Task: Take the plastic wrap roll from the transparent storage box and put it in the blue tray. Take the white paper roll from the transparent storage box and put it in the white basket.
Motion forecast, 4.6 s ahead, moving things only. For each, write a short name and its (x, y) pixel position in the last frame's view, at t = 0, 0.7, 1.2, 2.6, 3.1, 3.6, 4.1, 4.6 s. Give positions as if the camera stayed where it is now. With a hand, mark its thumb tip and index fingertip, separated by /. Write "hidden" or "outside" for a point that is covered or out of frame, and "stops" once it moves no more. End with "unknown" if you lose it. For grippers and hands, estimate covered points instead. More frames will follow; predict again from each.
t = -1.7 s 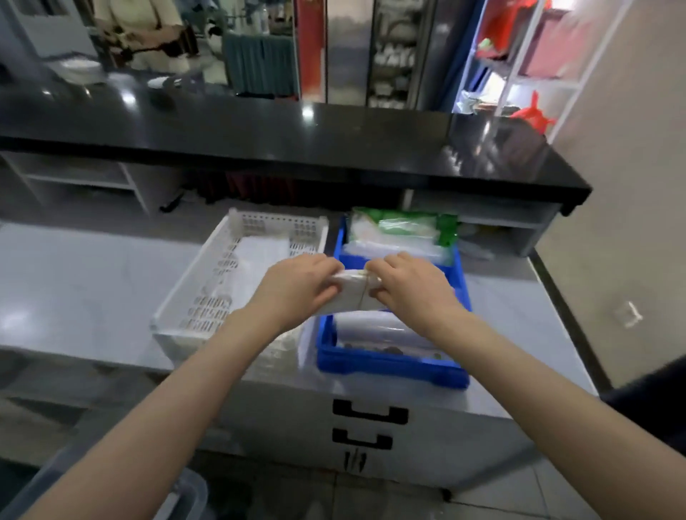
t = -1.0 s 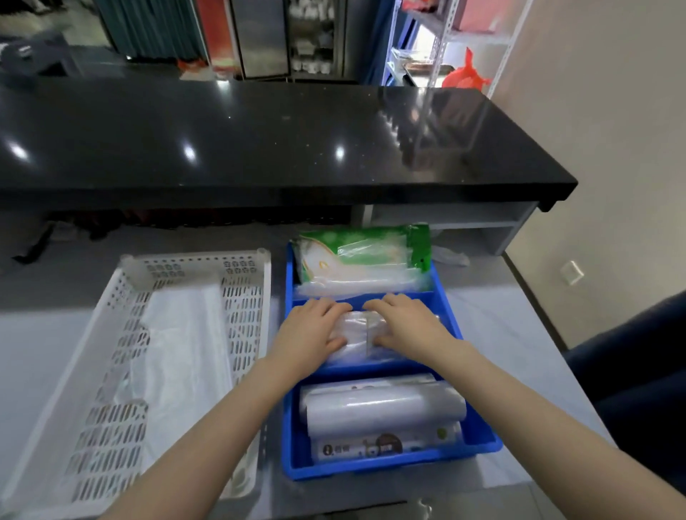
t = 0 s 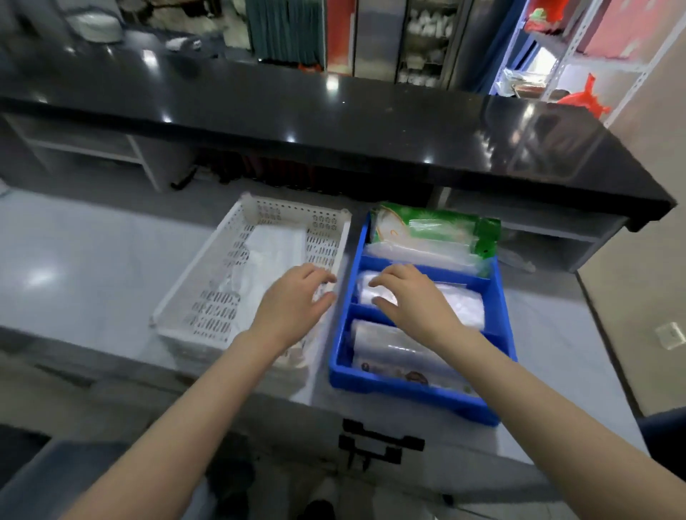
white paper roll with rubber band: hidden outside outside outside outside (162, 273) (253, 266) (255, 266)
white paper roll with rubber band: hidden outside outside outside (110, 435) (266, 304) (282, 266) (294, 271)
left hand: (332, 292)/(334, 280) outside outside outside outside (136, 278)/(130, 262) (244, 250)/(245, 247) (270, 281)/(277, 255)
right hand: (376, 298)/(371, 281) outside outside outside (113, 439)/(120, 408) (260, 278)/(277, 281) (285, 241)/(292, 248) (280, 274)/(289, 253)

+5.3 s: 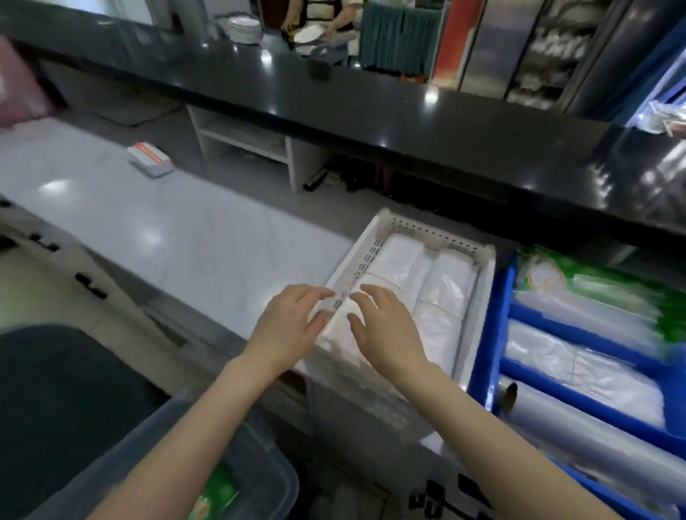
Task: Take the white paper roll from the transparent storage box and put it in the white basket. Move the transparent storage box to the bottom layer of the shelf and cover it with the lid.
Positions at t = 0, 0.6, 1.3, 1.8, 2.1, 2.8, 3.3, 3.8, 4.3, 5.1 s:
transparent storage box: (188, 482) (188, 482) outside outside outside hidden outside outside outside outside
left hand: (325, 309)/(332, 291) outside outside outside outside outside outside outside outside outside
right hand: (352, 314)/(352, 296) (226, 468)/(219, 440) (259, 453)/(239, 419) outside outside unknown

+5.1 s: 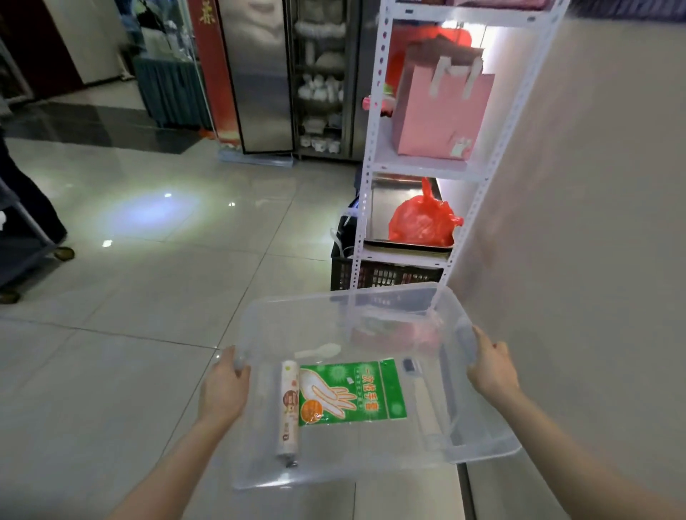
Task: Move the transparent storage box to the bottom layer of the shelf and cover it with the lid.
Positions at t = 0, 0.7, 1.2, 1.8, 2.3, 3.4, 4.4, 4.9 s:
transparent storage box: (359, 388) (265, 269) (255, 224) (294, 191) (318, 196) (329, 263) (335, 263) (335, 263)
transparent box lid: hidden hidden hidden hidden hidden (362, 233) (352, 230) (327, 220)
left hand: (244, 365)/(239, 353) (187, 232)/(171, 230) (192, 174)/(185, 173) (261, 136)/(259, 136) (305, 141)/(311, 139) (328, 218)/(335, 216) (331, 206)/(338, 201) (314, 201)/(320, 193)
right hand: (475, 363)/(472, 326) (331, 218)/(331, 204) (306, 185)/(308, 178) (333, 164)/(338, 164) (331, 173)/(339, 175) (315, 254)/(317, 256) (331, 219)/(334, 218) (304, 213)/(305, 207)

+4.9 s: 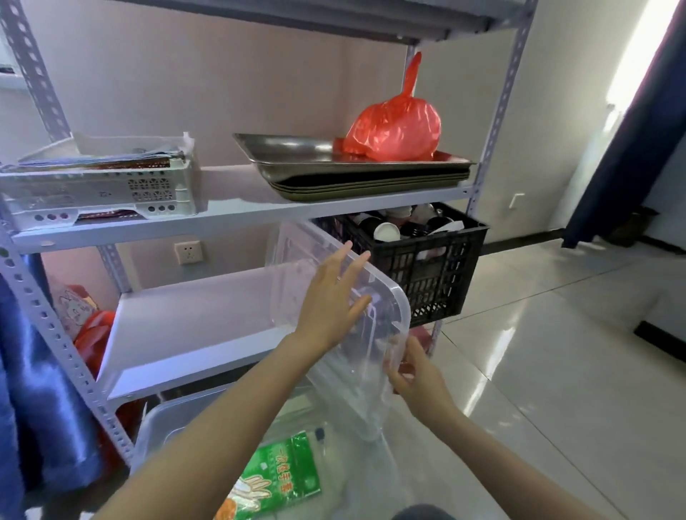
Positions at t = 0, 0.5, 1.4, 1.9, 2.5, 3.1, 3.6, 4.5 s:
transparent storage box: (268, 456) (268, 456) (268, 456) (268, 456) (268, 456) (268, 456) (268, 456) (263, 483)
transparent box lid: (343, 322) (328, 383) (256, 450) (265, 467) (258, 463) (241, 461) (250, 469) (252, 469)
left hand: (370, 294)/(366, 253) (346, 373)/(338, 350) outside/(255, 479) outside outside outside outside outside
right hand: (383, 361)/(383, 341) (452, 401)/(442, 395) (371, 431)/(369, 422) (377, 460)/(383, 425) (380, 474)/(378, 436) (357, 453)/(358, 438) (349, 439)/(362, 425) (347, 427)/(358, 409)

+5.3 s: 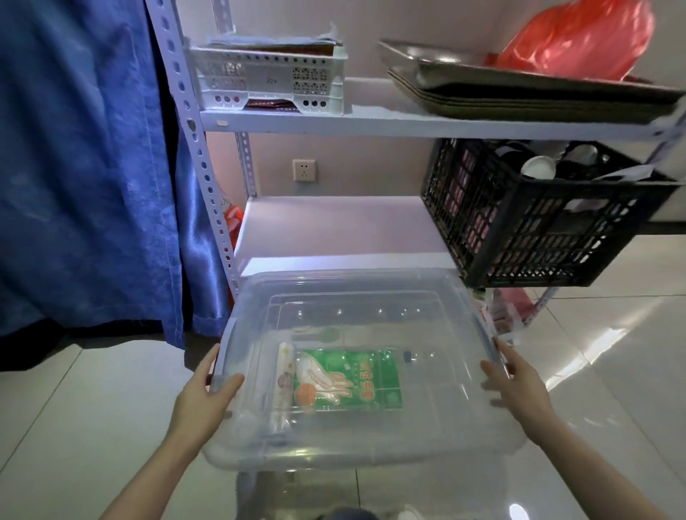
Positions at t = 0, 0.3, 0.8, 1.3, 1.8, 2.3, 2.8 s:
transparent storage box: (356, 375) (360, 308) (366, 242) (369, 210) (373, 208) (362, 198) (364, 188)
transparent box lid: (356, 359) (361, 278) (364, 200) (365, 180) (369, 171) (363, 158) (364, 158)
left hand: (239, 376)/(221, 344) (229, 298)/(207, 260) (255, 217)/(254, 190) (265, 167)/(262, 161) (307, 209)/(300, 187) (306, 176)/(290, 162) (334, 204)/(326, 170)
right hand: (482, 364)/(493, 339) (511, 290)/(524, 264) (479, 210)/(491, 194) (458, 169)/(466, 161) (428, 197)/(430, 187) (405, 182)/(410, 167) (398, 200)/(400, 173)

